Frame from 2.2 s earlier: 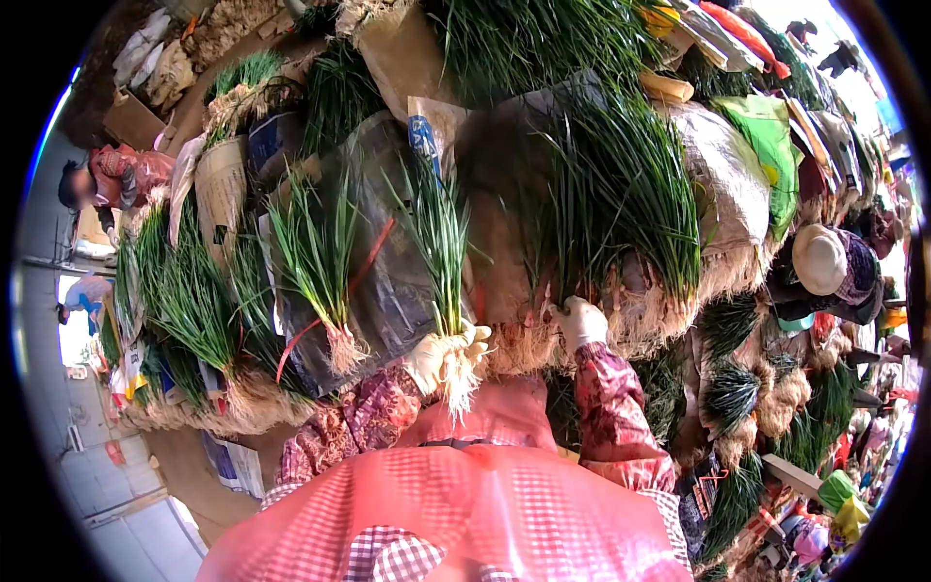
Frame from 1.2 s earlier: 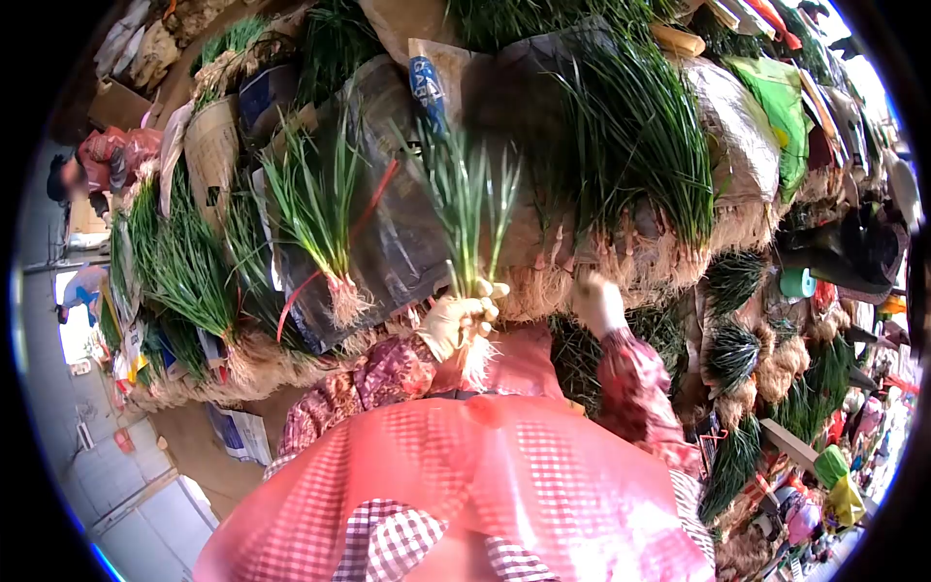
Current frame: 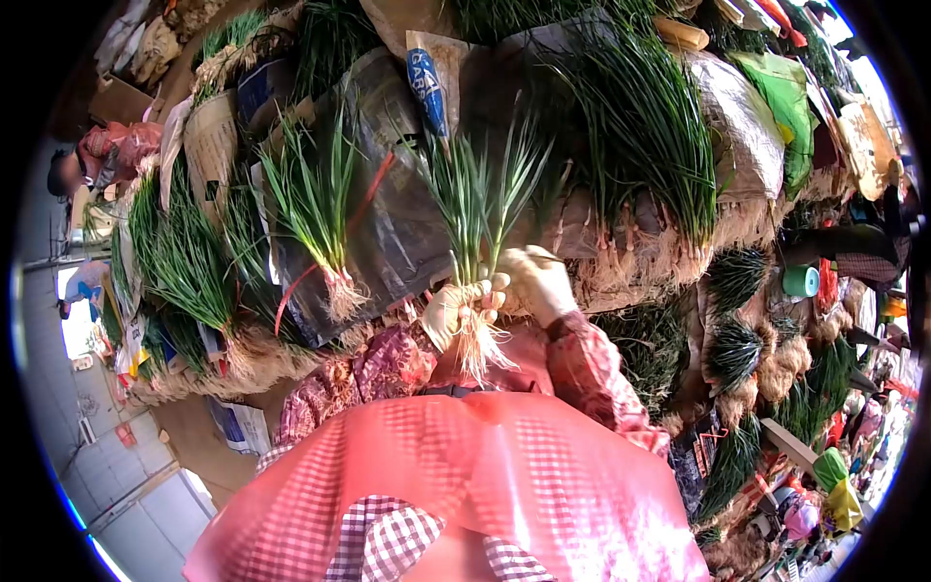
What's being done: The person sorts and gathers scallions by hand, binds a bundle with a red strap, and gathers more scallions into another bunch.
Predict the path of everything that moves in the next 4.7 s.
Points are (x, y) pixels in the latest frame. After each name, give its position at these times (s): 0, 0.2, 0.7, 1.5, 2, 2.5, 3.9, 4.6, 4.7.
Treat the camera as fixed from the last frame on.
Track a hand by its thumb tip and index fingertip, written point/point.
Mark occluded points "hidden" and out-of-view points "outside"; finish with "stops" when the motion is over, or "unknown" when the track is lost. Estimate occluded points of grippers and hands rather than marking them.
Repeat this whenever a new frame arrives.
thick bunch of scallions: (473, 240) (450, 235) (476, 226) (456, 219) (470, 250) (468, 250) (323, 216) (337, 219) (337, 219)
thin bunch of scallions: hidden hidden hidden hidden hidden hidden hidden (577, 180) (559, 200)
left hand: (482, 284)/(497, 278) (462, 280)/(475, 265) (502, 281)/(505, 270) (485, 278)/(491, 267) (486, 290)/(494, 276) (487, 306)/(493, 294) (357, 262)/(359, 254) (501, 291)/(504, 268) (527, 289)/(528, 269)
right hand: (515, 260)/(512, 263) (567, 326)/(583, 327) (519, 252)/(517, 254) (517, 245)/(524, 249) (501, 260)/(498, 265) (511, 267)/(510, 246) (609, 394)/(608, 398) (566, 237)/(571, 240) (547, 253)/(551, 253)

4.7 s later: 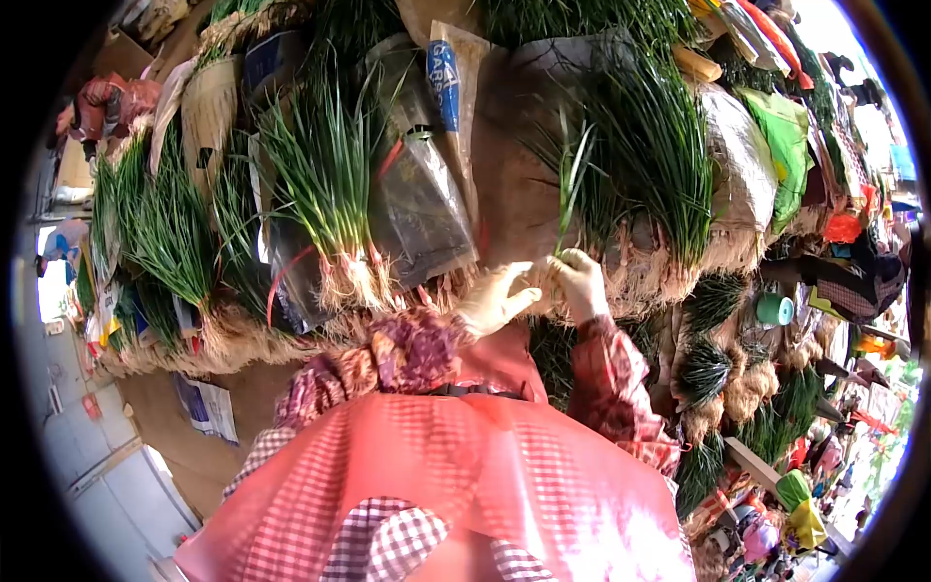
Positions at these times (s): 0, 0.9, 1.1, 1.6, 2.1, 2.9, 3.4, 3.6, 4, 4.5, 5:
thin bunch of scallions: (566, 211) (455, 236) (480, 232) (539, 231) (538, 226) (512, 236) (503, 250) (494, 254) (455, 246) (479, 244) (475, 252)
left hand: (529, 294)/(531, 274) (512, 302)/(518, 300) (518, 291)/(532, 291) (564, 284)/(563, 275) (542, 292)/(541, 291) (517, 281)/(521, 281) (492, 292)/(514, 303) (480, 300)/(500, 308) (474, 295)/(486, 297) (500, 291)/(508, 292) (491, 297)/(495, 299)
right hand: (549, 260)/(552, 260) (586, 247)/(600, 236) (600, 256)/(595, 252) (581, 256)/(578, 247) (547, 260)/(544, 265) (523, 251)/(524, 257) (514, 272)/(511, 274) (554, 296)/(554, 302) (523, 265)/(545, 263) (553, 252)/(550, 254) (507, 269)/(507, 273)

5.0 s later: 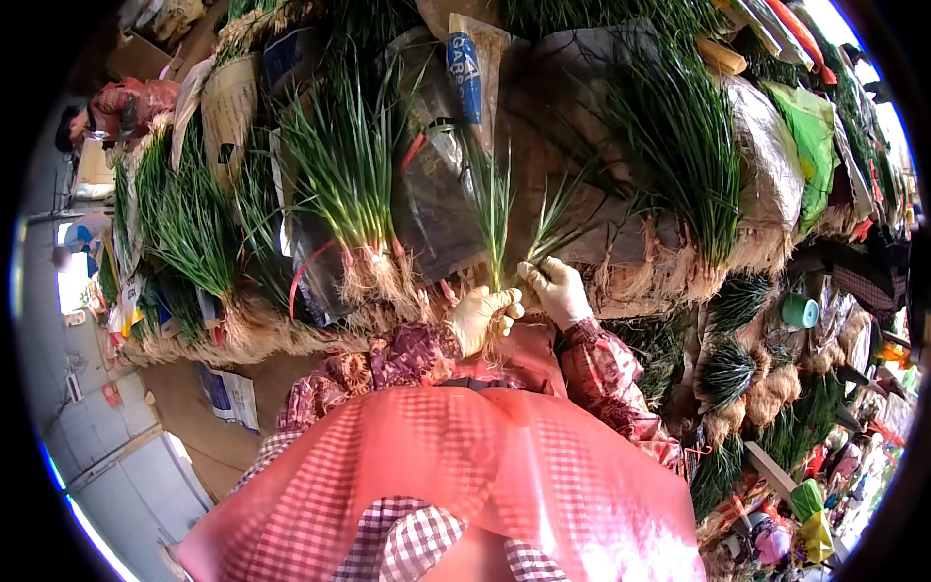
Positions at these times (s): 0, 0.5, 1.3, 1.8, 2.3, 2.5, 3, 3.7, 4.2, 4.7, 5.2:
thin bunch of scallions: (498, 247) (486, 251) (443, 239) (453, 233) (486, 234) (527, 233) (531, 248) (508, 234) (532, 244) (527, 244) (505, 251)
left hand: (514, 293)/(517, 295) (491, 300)/(510, 298) (452, 282)/(473, 274) (477, 281)/(483, 272) (505, 285)/(514, 278) (551, 285)/(558, 280) (540, 295)/(548, 283) (532, 267)/(545, 263) (557, 292)/(562, 284) (547, 296)/(549, 293) (518, 304)/(535, 289)
right hand: (531, 264)/(530, 269) (551, 259)/(548, 265) (551, 244)/(566, 256) (608, 284)/(625, 289) (644, 248)/(650, 253) (629, 227)/(629, 231) (580, 264)/(573, 264) (621, 222)/(631, 223) (588, 244)/(580, 246) (558, 244)/(548, 252) (599, 360)/(612, 359)

